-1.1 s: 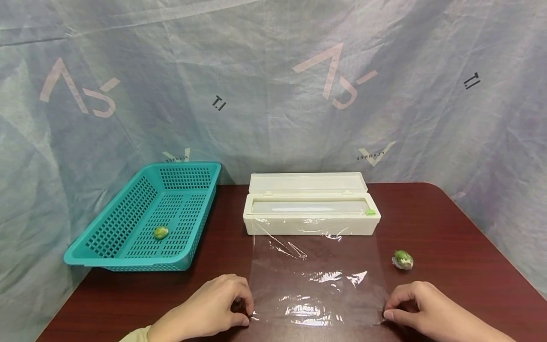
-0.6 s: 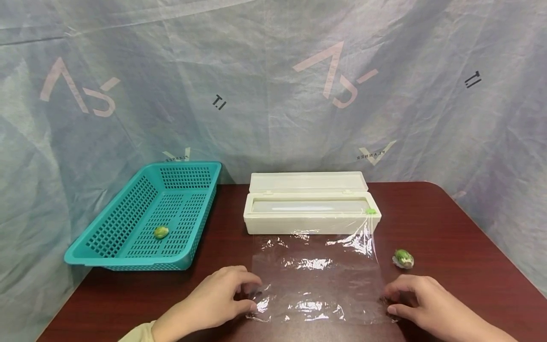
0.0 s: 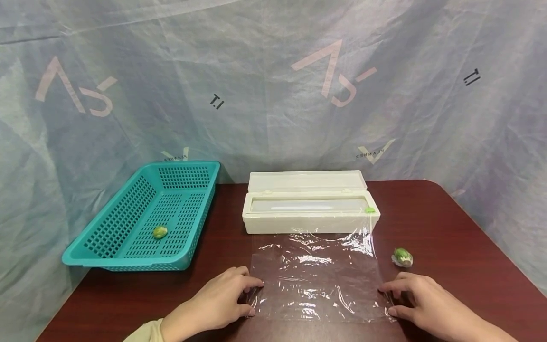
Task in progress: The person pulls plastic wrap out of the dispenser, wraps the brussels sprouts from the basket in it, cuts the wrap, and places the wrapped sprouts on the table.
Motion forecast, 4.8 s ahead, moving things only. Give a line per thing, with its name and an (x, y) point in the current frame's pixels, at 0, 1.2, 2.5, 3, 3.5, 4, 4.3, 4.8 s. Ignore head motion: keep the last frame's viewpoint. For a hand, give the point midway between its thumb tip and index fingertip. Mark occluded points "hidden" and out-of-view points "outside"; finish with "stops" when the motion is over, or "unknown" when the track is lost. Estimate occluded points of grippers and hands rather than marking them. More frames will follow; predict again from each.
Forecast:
green brussels sprout: (160, 233) (160, 233) (160, 233) (160, 233) (161, 233) (163, 230) (169, 222) (171, 211)
left hand: (261, 302) (192, 217) (166, 218) (163, 222) (166, 230) (166, 229) (171, 220) (174, 213)

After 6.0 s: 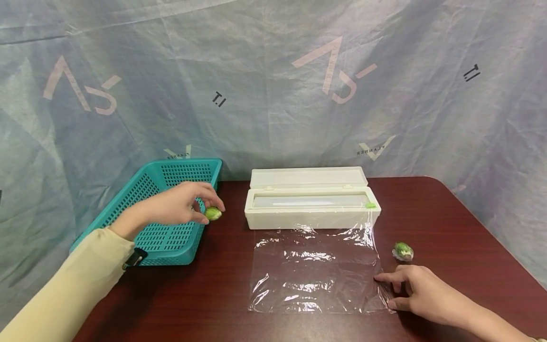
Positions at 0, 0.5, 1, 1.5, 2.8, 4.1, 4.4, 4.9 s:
green brussels sprout: (213, 214) (249, 240) (281, 261) (310, 284) (317, 289) stops
clear plastic wrap sheet: (317, 271) (317, 271) (317, 271) (317, 271) (317, 271) (317, 265) (318, 262) (317, 260)
left hand: (216, 219) (253, 247) (284, 268) (312, 291) (320, 297) (259, 310) (260, 299) (261, 291)
right hand: (382, 295) (382, 294) (382, 293) (381, 294) (384, 290) (388, 308) (388, 298) (387, 292)

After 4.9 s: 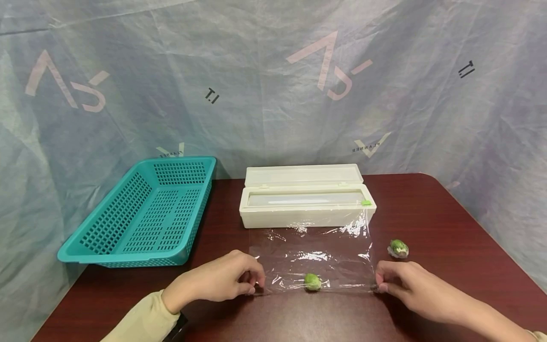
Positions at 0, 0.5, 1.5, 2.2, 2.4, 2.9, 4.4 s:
green brussels sprout: (312, 282) (312, 282) (313, 282) (313, 282) (312, 280) (311, 277) (306, 268)
clear plastic wrap sheet: (313, 260) (313, 261) (314, 258) (312, 255) (312, 254) (311, 252) (308, 247)
left hand: (256, 291) (257, 280) (314, 284) (314, 279) (314, 277) (309, 280) (305, 263)
right hand: (383, 290) (377, 283) (373, 272) (315, 282) (313, 280) (313, 280) (309, 270)

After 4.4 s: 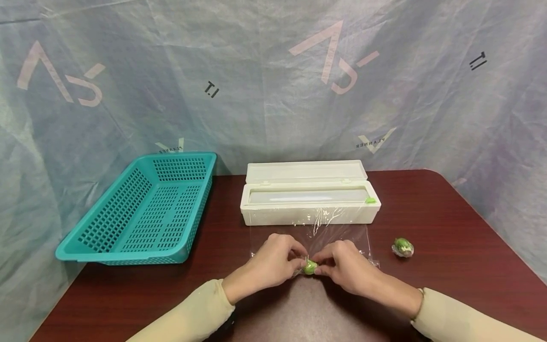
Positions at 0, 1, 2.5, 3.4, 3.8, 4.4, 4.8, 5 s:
green brussels sprout: (309, 268) (310, 259) (309, 250) (307, 242) (307, 240) stops
clear plastic wrap sheet: (311, 247) (312, 242) (312, 240) (311, 238) stops
left hand: (307, 262) (312, 260) (310, 251) (306, 247) (308, 244) (305, 237) stops
right hand: (312, 269) (311, 263) (311, 254) (309, 246) (309, 242) stops

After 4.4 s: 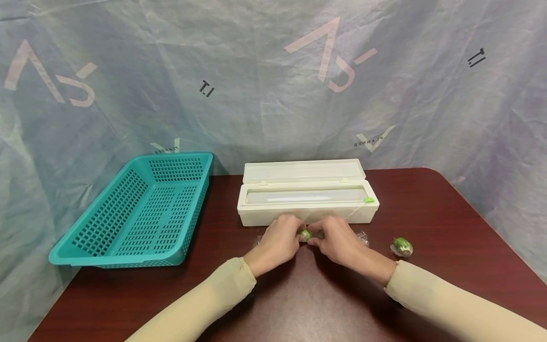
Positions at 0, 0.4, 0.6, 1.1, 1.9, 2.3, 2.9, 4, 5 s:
green slide cutter tab: (368, 199) (368, 199) (368, 199) (368, 199) (368, 199) (368, 202) (372, 202) (370, 201) (357, 202)
left hand: (304, 237) (303, 236) (302, 236) (304, 233) (364, 198) (370, 198) (375, 198) (371, 202) (359, 203)
right hand: (308, 239) (306, 238) (306, 239) (318, 230) (363, 202) stops

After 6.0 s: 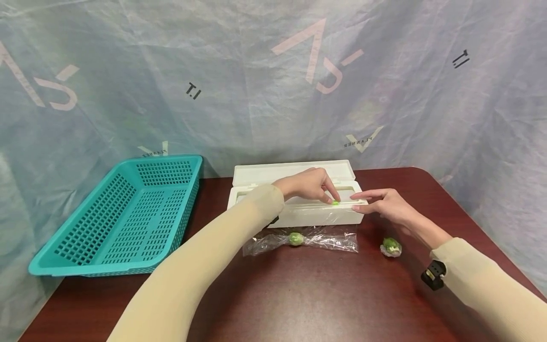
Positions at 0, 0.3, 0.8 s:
green slide cutter tab: (336, 202) (324, 203) (301, 205)
left hand: (337, 203) (325, 204) (302, 205)

